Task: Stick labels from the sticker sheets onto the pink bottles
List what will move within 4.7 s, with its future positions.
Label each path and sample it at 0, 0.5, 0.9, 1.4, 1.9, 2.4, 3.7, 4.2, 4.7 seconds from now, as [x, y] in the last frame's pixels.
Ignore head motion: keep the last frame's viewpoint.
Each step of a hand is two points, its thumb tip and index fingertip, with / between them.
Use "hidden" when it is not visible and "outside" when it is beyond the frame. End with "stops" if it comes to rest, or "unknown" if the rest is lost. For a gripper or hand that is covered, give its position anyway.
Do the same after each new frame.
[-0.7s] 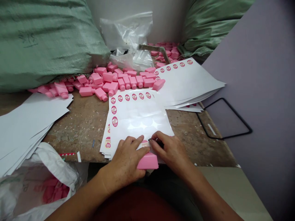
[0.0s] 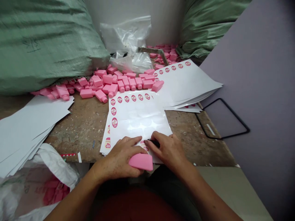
pink bottle: [141, 162] [134, 145] [137, 151] [138, 151] [137, 151] [138, 154] hidden hidden hidden
pink bottle: [101, 96] [101, 96] [101, 96] [101, 96] [101, 96] [101, 96] hidden [107, 116] [154, 163]
black tweezers: [153, 142] [170, 137] [164, 147] [163, 144] [168, 139] [162, 138] [170, 132] [168, 144] [167, 144]
pink and cream label: [144, 147] [161, 144] [143, 152] [142, 149] [138, 149] [139, 152] hidden hidden hidden
left hand: [138, 174]/[147, 155] [142, 159]/[142, 143] [127, 138]/[141, 138] [127, 138]/[142, 136] [144, 152]/[141, 138] [150, 168]/[143, 143] [106, 93]/[103, 90] [108, 109]/[111, 107] [151, 170]/[160, 150]
right hand: [148, 140]/[152, 144] [166, 135]/[173, 145] [148, 143]/[159, 153] [149, 140]/[157, 150] [158, 136]/[162, 141] [149, 138]/[147, 138] [169, 134]/[164, 135] [163, 142]/[162, 142] [162, 142]/[160, 143]

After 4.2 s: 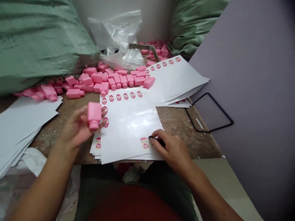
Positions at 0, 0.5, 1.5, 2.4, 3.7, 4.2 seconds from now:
pink bottle: [94, 115] [144, 159] [144, 160] [136, 149] [128, 149] [129, 146]
black tweezers: [158, 140] [157, 140] [156, 139] [154, 139] [152, 140] [151, 139]
pink and cream label: [145, 144] [145, 144] [145, 144] [145, 143] [135, 147] [136, 144]
left hand: [94, 108]/[99, 105] [141, 168]/[150, 146] [141, 168]/[149, 147] [139, 159]/[140, 145] [116, 130]/[130, 128] [135, 140]/[131, 128]
right hand: [153, 139]/[152, 139] [152, 139]/[151, 139] [151, 138]/[151, 139] [148, 138]/[154, 141] [140, 138]/[150, 147] [140, 136]/[150, 145]

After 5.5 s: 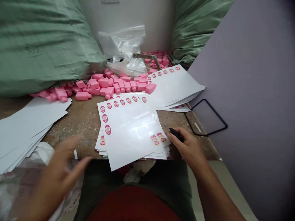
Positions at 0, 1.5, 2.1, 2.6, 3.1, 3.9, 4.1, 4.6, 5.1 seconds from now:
black tweezers: [176, 134] [149, 139] [149, 139] [150, 139] [148, 137] [156, 139] [166, 138] [165, 136] [165, 134]
pink and cream label: [155, 140] [155, 140] [155, 140] [155, 140] [155, 140] [146, 139] [158, 137] [158, 135] [158, 133]
left hand: [101, 161]/[100, 137] [138, 149]/[140, 144] [137, 149]/[137, 139] [136, 150]/[137, 135] [137, 150]/[138, 141] [137, 149]/[137, 134] [136, 154]/[136, 137] [84, 98]/[82, 94] [84, 101]/[81, 97]
right hand: [168, 134]/[169, 135] [145, 137]/[145, 139] [145, 137]/[145, 138] [145, 137]/[145, 139] [144, 136]/[145, 138] [145, 136]/[152, 142] [159, 130]/[163, 139] unknown

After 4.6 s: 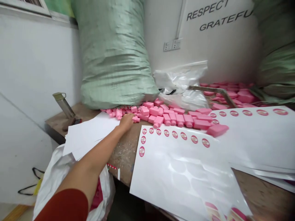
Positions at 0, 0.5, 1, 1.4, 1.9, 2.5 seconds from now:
pink bottle: [136, 119] [132, 121] [184, 191] [186, 206] [192, 218] [193, 219]
pink and cream label: outside [246, 218] outside outside [199, 220] [199, 218]
left hand: [136, 120]/[134, 116] [135, 124]/[133, 119] [192, 200]/[179, 174] [188, 195]/[181, 173] [177, 181]/[191, 184] outside/[192, 188]

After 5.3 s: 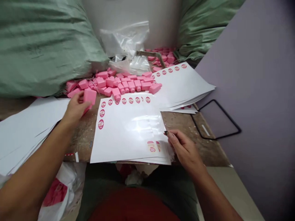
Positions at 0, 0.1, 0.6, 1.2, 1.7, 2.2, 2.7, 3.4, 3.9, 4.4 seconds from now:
pink bottle: [89, 99] [92, 106] [149, 159] [151, 161] [141, 139] [137, 132] [141, 147] [142, 147] [143, 154] [37, 193]
black tweezers: [168, 133] [168, 141] [162, 144] [162, 144] [161, 143] [172, 140] [163, 141] [162, 141] [155, 144] [155, 135]
pink and cream label: [151, 147] [151, 147] [151, 147] [151, 147] [152, 148] [159, 145] [145, 147] [145, 146] [145, 153] hidden
left hand: [91, 102]/[88, 94] [94, 109]/[98, 104] [143, 167]/[151, 152] [144, 168]/[155, 149] [147, 152]/[146, 140] [145, 137]/[141, 129] [130, 129]/[143, 131] [148, 149]/[143, 132] [152, 162]/[149, 144] [51, 193]/[56, 162]
right hand: [167, 134]/[163, 136] [164, 140]/[160, 141] [158, 142]/[157, 143] [157, 142]/[157, 144] [155, 141]/[158, 144] [166, 137]/[173, 146] [151, 139]/[160, 147] [150, 138]/[159, 147] [145, 142]/[151, 136] [146, 135]/[147, 134]

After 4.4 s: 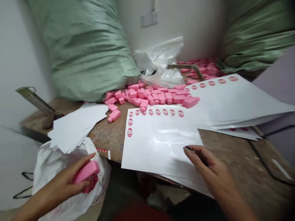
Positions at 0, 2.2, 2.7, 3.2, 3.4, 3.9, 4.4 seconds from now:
pink bottle: [114, 115] [114, 115] [114, 115] [115, 116] [117, 114] [149, 141] [159, 148]
black tweezers: [195, 154] outside [260, 88] [217, 121] [196, 137] [188, 163] [191, 163]
white sticker sheet: [162, 142] [244, 92] [221, 98] [230, 103] stops
right hand: [184, 151]/[184, 151] [290, 82]/outside [257, 93]/[265, 89] unknown

